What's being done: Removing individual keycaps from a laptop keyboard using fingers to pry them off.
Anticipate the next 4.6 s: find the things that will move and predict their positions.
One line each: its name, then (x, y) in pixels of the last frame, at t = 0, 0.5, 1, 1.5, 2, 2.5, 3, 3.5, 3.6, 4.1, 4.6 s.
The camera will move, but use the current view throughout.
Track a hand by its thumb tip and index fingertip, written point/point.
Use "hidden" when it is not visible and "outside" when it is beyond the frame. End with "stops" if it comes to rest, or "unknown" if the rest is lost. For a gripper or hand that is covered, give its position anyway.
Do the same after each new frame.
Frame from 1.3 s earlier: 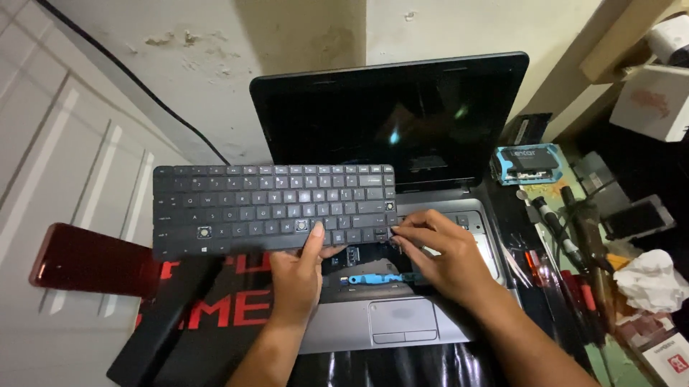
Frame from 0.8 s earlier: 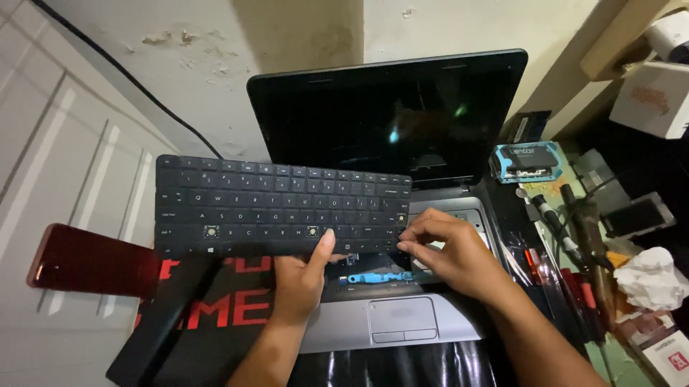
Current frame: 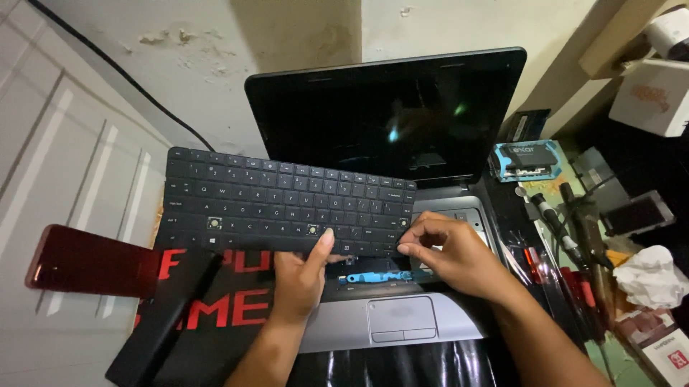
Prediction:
small black keycap: (401, 244) (401, 243) (401, 243) (400, 243) (401, 247) (402, 247) (401, 243) (450, 210) (452, 208) (457, 208) (466, 210)
left hand: (326, 237)/(313, 209) (323, 237)/(310, 209) (327, 235)/(313, 207) (330, 238)/(320, 215) (329, 237)/(323, 214) (328, 236)/(324, 215) (325, 235)/(317, 216) (320, 237)/(302, 209) (321, 240)/(307, 226) (321, 239)/(312, 228) (318, 238)/(304, 214)
right hand: (402, 250)/(401, 245) (404, 248)/(402, 245) (403, 249)/(402, 246) (402, 250)/(401, 243) (403, 252)/(402, 246) (403, 253)/(401, 247) (402, 253)/(402, 247) (449, 216)/(448, 203) (454, 212)/(452, 204) (462, 215)/(456, 209) (468, 213)/(466, 213)

